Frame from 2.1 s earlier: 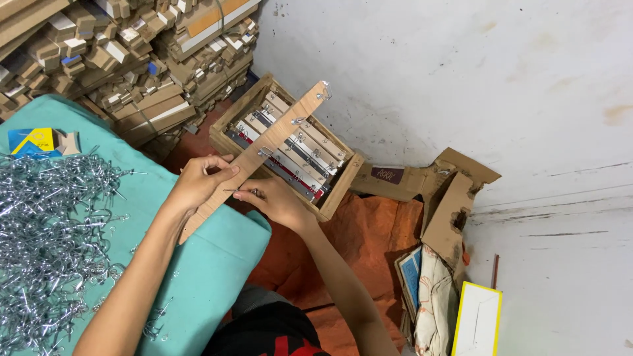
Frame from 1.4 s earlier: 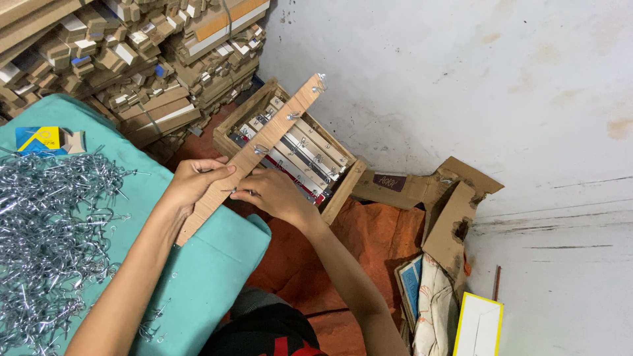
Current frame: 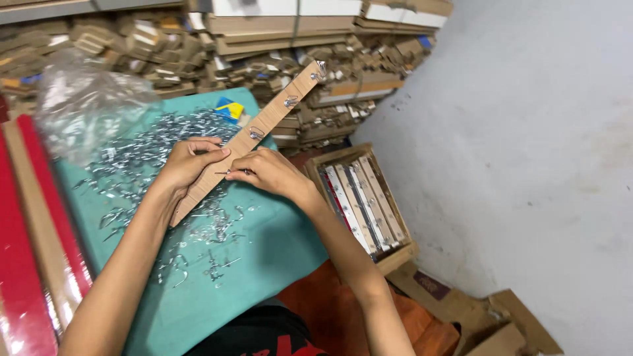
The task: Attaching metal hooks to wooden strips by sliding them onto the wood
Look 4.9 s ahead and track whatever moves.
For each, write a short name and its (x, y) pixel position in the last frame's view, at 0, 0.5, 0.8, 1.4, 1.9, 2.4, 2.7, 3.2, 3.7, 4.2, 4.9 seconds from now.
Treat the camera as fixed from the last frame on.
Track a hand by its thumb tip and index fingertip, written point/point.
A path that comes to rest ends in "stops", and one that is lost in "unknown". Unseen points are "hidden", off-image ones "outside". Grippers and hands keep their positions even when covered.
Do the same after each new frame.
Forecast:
wood-grain strip with metal hooks: (247, 140) (162, 151) (137, 161) (140, 177) (143, 183) stops
metal hook: (228, 173) (137, 194) (103, 211) (107, 219) (111, 220) (117, 214) (118, 213) (120, 213) (121, 214) stops
metal hook: hidden hidden hidden hidden hidden hidden hidden hidden (93, 254) (106, 243) (58, 267)
left hand: (228, 154)/(226, 154) (138, 172)/(139, 171) (111, 188)/(110, 185) (120, 194)/(119, 193) (119, 201)/(127, 197) (117, 201)/(128, 196) (115, 202)/(125, 196) (117, 200)/(126, 197) stops
right hand: (228, 179)/(238, 180) (138, 200)/(150, 198) (101, 217)/(118, 216) (100, 221)/(122, 219) (110, 221)/(122, 223) (114, 217)/(129, 222) (111, 233)/(123, 227) (98, 274)/(107, 257) (92, 244)/(89, 253) (106, 232)/(104, 246) (65, 268)/(58, 262)

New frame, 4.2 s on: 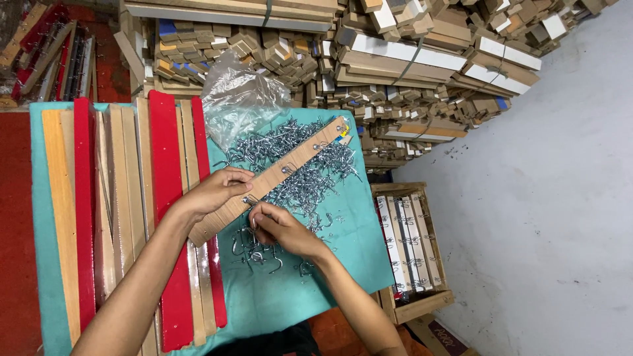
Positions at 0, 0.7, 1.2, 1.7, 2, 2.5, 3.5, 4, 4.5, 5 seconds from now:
metal hook: (253, 223) (216, 234) (218, 232) (217, 230) (217, 230) (217, 231) (220, 229) (215, 227) (214, 213) (214, 215)
left hand: (252, 187)/(256, 187) (251, 187)/(256, 185) (251, 186)/(256, 184) (250, 187)/(255, 184) (251, 186)/(256, 184) (249, 187)/(255, 184) (223, 239)/(221, 200) (210, 241)/(219, 198) (208, 230)/(216, 192) (208, 229)/(217, 192)
right hand: (256, 214)/(251, 225) (220, 236)/(217, 229) (223, 233)/(221, 229) (223, 233)/(220, 228) (223, 234)/(221, 228) (223, 232)/(220, 226) (222, 231)/(219, 226) (219, 228)/(217, 227) (216, 216)/(215, 215) (218, 218)/(216, 217)

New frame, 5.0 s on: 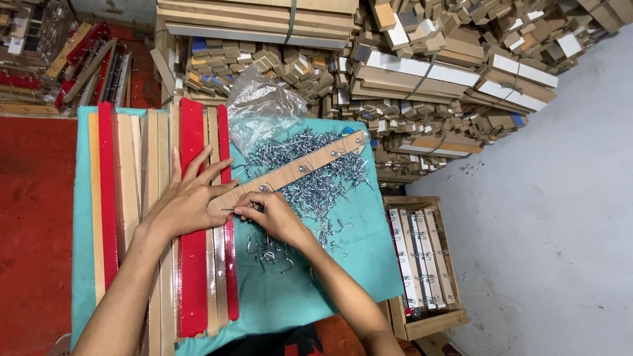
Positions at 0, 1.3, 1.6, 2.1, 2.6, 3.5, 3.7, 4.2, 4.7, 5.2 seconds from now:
wood-grain strip with metal hooks: (288, 173) (289, 175) (291, 176) (290, 177) (289, 177) (302, 185) (308, 186) (300, 184) stops
metal hook: (232, 210) hidden hidden hidden hidden (257, 247) (272, 259) (258, 254) stops
left hand: (226, 223)/(236, 189) (216, 223)/(233, 196) (218, 226)/(235, 197) (223, 229)/(235, 195) (225, 229)/(232, 196) (229, 191)/(232, 173) (226, 190)/(225, 166) (209, 199)/(185, 149) (180, 191)/(156, 144) (144, 191)/(116, 144)
right hand: (236, 213)/(234, 212) (215, 213)/(227, 212) (218, 215)/(228, 219) (228, 219)/(235, 214) (222, 215)/(228, 210) (283, 207)/(272, 203) (290, 220)/(281, 205) (229, 198)/(232, 180) (183, 209)/(184, 182) (154, 219)/(167, 180)

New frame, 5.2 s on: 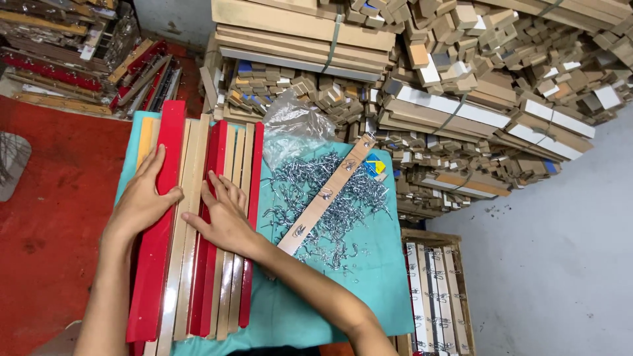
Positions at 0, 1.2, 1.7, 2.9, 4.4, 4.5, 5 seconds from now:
bunch of red, white and tan strips: (194, 222) (193, 226) (195, 227) (197, 225) (183, 228) stops
left hand: (178, 189)/(162, 144) (178, 178)/(163, 148) (173, 185)/(147, 156) (198, 213)/(173, 167) (195, 200)/(167, 165) (194, 201)/(167, 165) (183, 204)/(153, 160)
right hand: (183, 216)/(199, 183) (176, 215)/(198, 165) (173, 213)/(194, 165) (225, 203)/(240, 188) (202, 182)/(212, 166) (219, 190)/(246, 168) (217, 200)/(238, 194)

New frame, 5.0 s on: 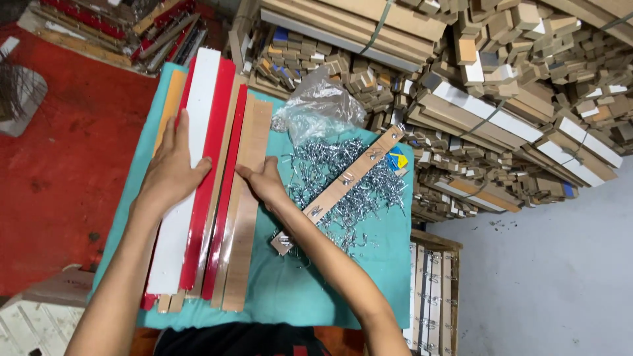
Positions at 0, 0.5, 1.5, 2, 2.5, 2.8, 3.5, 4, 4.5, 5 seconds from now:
wood-grain strip with metal hooks: (341, 186) (341, 186) (341, 186) (341, 186) (341, 186) (341, 186) (341, 184) (354, 172) (341, 162) (318, 159)
bunch of red, white and tan strips: (205, 186) (204, 182) (195, 185) (192, 185) (192, 179) (201, 170) stops
metal hook: (283, 240) (283, 240) (283, 240) (283, 240) (283, 240) (283, 240) (286, 240) (274, 196) (277, 167) (257, 159)
left hand: (208, 163)/(184, 112) (207, 161)/(185, 113) (214, 168)/(189, 116) (203, 150)/(182, 118) (208, 142)/(181, 113) (239, 135)/(220, 92) (303, 173)/(310, 161) (306, 166)/(315, 165) (282, 200)/(291, 155) (245, 164)/(275, 143)
right hand: (238, 166)/(258, 163) (247, 171)/(265, 147) (241, 142)/(248, 136) (237, 144)/(253, 133) (238, 138)/(257, 127) (289, 150)/(279, 136) (331, 184)/(331, 187) (344, 168)/(338, 163) (308, 158)/(302, 153) (289, 156)/(288, 142)

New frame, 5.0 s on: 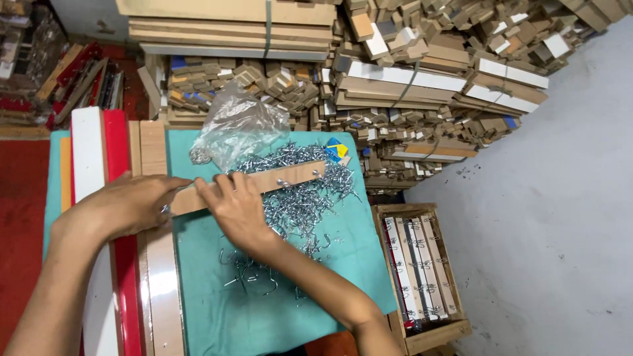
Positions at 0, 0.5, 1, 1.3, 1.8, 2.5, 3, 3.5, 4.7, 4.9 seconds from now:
wood-grain strip with metal hooks: (237, 186) (196, 200) (180, 188) (186, 198) stops
metal hook: (165, 211) (88, 242) (65, 223) (84, 245) stops
metal hook: hidden hidden hidden hidden (226, 256) (226, 256) (226, 256) (227, 254) (273, 202) (299, 180)
left hand: (159, 218)/(190, 182) (193, 215)/(188, 197) (189, 197)/(186, 193) (221, 210)/(208, 190) (230, 200)/(208, 186) (233, 196)/(225, 185) (232, 198)/(225, 186) (233, 196)/(225, 186) (228, 196)/(227, 183) (234, 198)/(233, 185)
right hand: (210, 191)/(201, 179) (197, 204)/(198, 180) (248, 198)/(239, 171) (253, 193)/(248, 174) (251, 200)/(253, 183) (244, 244)/(246, 242) (240, 245)/(240, 249) (238, 250)/(234, 249) (269, 209)/(264, 203) (297, 184)/(293, 179)

